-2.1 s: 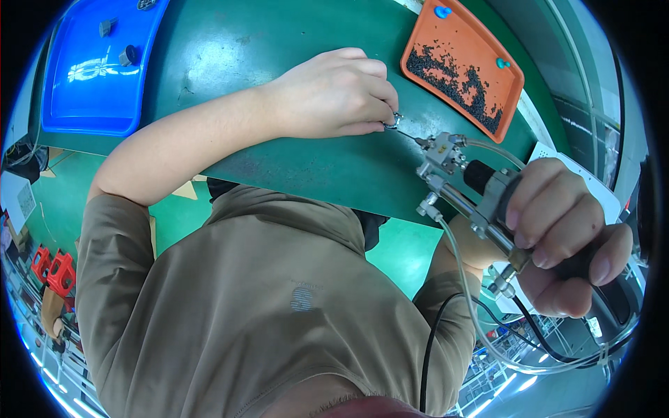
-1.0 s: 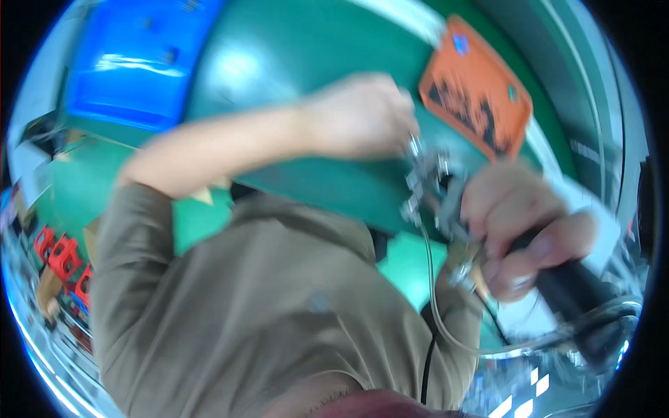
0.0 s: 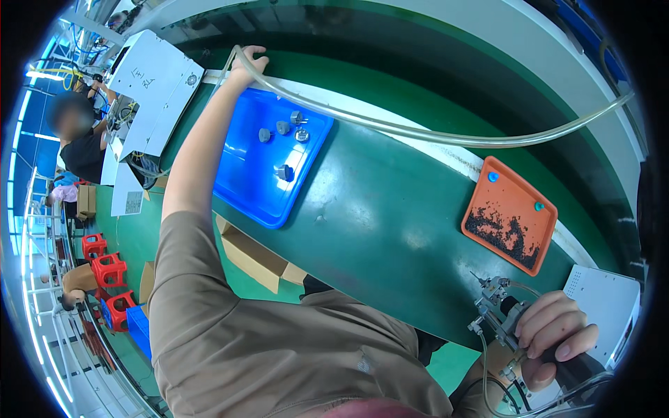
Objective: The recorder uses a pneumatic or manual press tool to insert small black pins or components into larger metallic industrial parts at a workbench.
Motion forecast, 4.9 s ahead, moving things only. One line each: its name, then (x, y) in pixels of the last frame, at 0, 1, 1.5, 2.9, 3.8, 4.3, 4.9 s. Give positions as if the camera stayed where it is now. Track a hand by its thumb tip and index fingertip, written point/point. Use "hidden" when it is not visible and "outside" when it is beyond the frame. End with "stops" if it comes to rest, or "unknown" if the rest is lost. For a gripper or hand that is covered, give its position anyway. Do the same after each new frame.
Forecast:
pneumatic screwdriver tool with hoses: (516, 320) (513, 307) (509, 299) (495, 290) (507, 305) (490, 302) (483, 296)
left hand: (270, 56)/(268, 50) (407, 204)/(417, 203) (434, 266)/(449, 268) (438, 267)/(446, 261) stops
right hand: (531, 382)/(561, 351) (548, 377)/(567, 335) (535, 356)/(557, 311) (528, 363)/(543, 314) (549, 365)/(566, 322) (527, 375)/(541, 333) (515, 368)/(529, 328)

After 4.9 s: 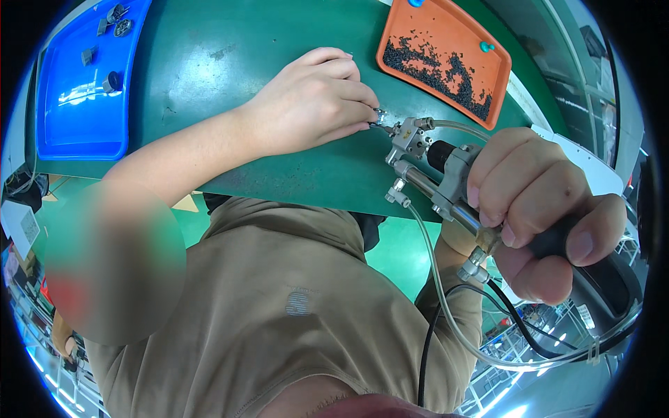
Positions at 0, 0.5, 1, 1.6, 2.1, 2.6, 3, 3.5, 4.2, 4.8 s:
pneumatic screwdriver tool with hoses: (462, 176) (468, 183) (475, 195) (470, 196) (482, 192) (463, 180) (461, 177) (452, 169) (538, 250) (535, 254)
small round metal plug part: (375, 117) (377, 117) (378, 115) (378, 116) (372, 117) (380, 116) (379, 117) (376, 113) (213, 49) (100, 41)
left hand: (357, 125)/(365, 116) (358, 127)/(366, 116) (361, 130)/(361, 121) (360, 130)/(360, 120) (357, 130)/(368, 116) (358, 124)/(369, 114) (357, 125)/(368, 115) (356, 121)/(366, 112) (121, 38)/(116, 28) unknown
right hand: (542, 324)/(572, 263) (549, 330)/(583, 269) (543, 376)/(581, 341) (536, 353)/(578, 316) (548, 343)/(587, 299) (543, 353)/(588, 306) (540, 352)/(585, 303) (535, 317)/(568, 253) (569, 335)/(598, 296) (552, 343)/(585, 283)

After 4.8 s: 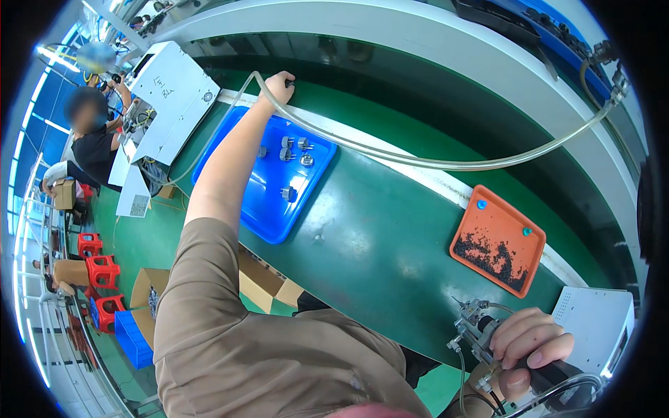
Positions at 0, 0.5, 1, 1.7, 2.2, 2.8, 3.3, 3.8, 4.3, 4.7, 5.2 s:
pneumatic screwdriver tool with hoses: (494, 336) (502, 331) (494, 316) (476, 304) (467, 303) (489, 319) (467, 313) (460, 307) (498, 352) (502, 342) (488, 330)
small round metal plug part: (289, 83) (396, 164) (441, 287) (439, 287) (438, 287) (442, 287) (440, 287) (443, 286) (439, 270) (286, 172) (257, 178)
left hand: (293, 85)/(292, 77) (392, 174)/(391, 164) (428, 292)/(436, 288) unknown
right hand: (511, 386)/(538, 355) (513, 393)/(547, 357) (526, 375)/(542, 341) (505, 353)/(520, 328) (488, 332)/(516, 314) (528, 370)/(543, 338) (497, 366)/(515, 335) (482, 352)/(503, 330) (521, 384)/(548, 370) (525, 380)/(553, 359) (504, 378)/(535, 356)

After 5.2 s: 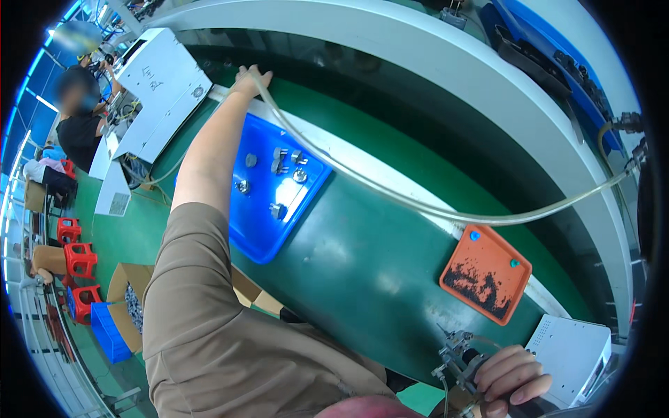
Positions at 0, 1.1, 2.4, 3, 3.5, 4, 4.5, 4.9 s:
pneumatic screwdriver tool with hoses: (479, 370) (490, 355) (492, 355) (482, 354) (466, 347) (463, 346) (458, 341) (473, 358)
small round metal plug part: hidden hidden (433, 295) (428, 309) stops
left hand: (268, 72)/(252, 64) (270, 65)/(272, 54) (411, 290)/(436, 282) (409, 314)/(419, 307) stops
right hand: (490, 413)/(519, 394) (487, 413)/(517, 389) (515, 412)/(539, 378) (503, 416)/(525, 383) (489, 405)/(507, 376) (485, 398)/(502, 376) (485, 358)/(505, 354) (503, 390)/(521, 381)

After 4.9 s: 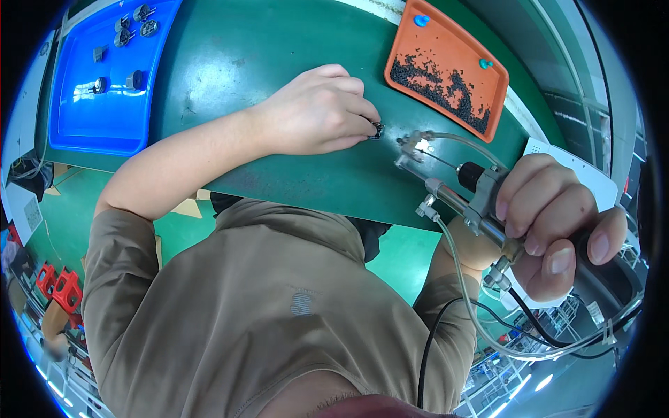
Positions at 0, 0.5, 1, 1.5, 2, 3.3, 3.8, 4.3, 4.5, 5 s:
pneumatic screwdriver tool with hoses: (491, 194) (463, 182) (449, 179) (438, 185) (520, 247) (533, 222) (513, 203) (499, 181) (488, 176) (471, 168)
small round metal plug part: (376, 130) (376, 130) (377, 132) (374, 129) (142, 26) stops
small round metal plug part: hidden hidden hidden hidden hidden hidden (340, 94) (374, 123) (376, 126) (376, 130)
left hand: (357, 137)/(366, 130) (360, 138)/(367, 131) (360, 139)/(366, 132) (358, 140)/(358, 134) (144, 41)/(140, 33) outside (336, 102)/(330, 80) (358, 136)/(368, 125) stops
right hand: (557, 264)/(594, 255) (530, 260)/(567, 248) (514, 259)/(556, 245) (480, 247)/(527, 218) (543, 308)/(579, 286) (533, 283)/(592, 263) (561, 283)/(597, 263) (550, 265)/(587, 239) (544, 263)/(580, 236) (538, 257)/(566, 226)

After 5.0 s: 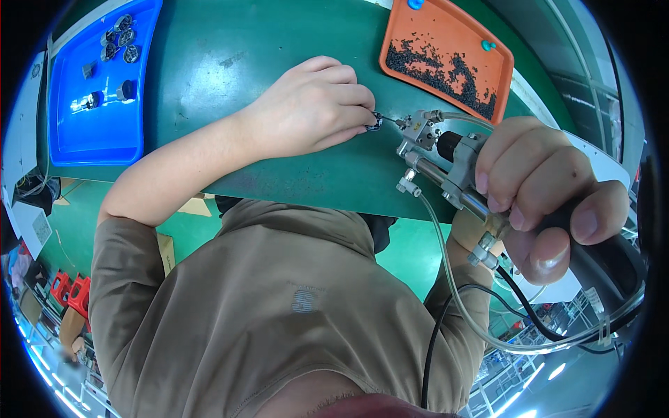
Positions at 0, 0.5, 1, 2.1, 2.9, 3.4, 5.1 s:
pneumatic screwdriver tool with hoses: (470, 164) (462, 158) (509, 190) (484, 206) (519, 183) (525, 191) (595, 190)
small round metal plug part: (374, 121) (375, 119) (376, 120) (380, 146) (377, 118) (375, 120) hidden
left hand: (353, 130)/(363, 121) (356, 128)/(365, 119) (358, 130)/(366, 122) (381, 157)/(391, 143) (358, 129)/(368, 120) (356, 130)/(367, 122) (505, 94)/(515, 94)
right hand: (545, 266)/(579, 234) (544, 246)/(572, 224) (572, 268)/(602, 263) (547, 338)/(580, 310) (604, 261)/(616, 253) (608, 274)/(628, 260) unknown

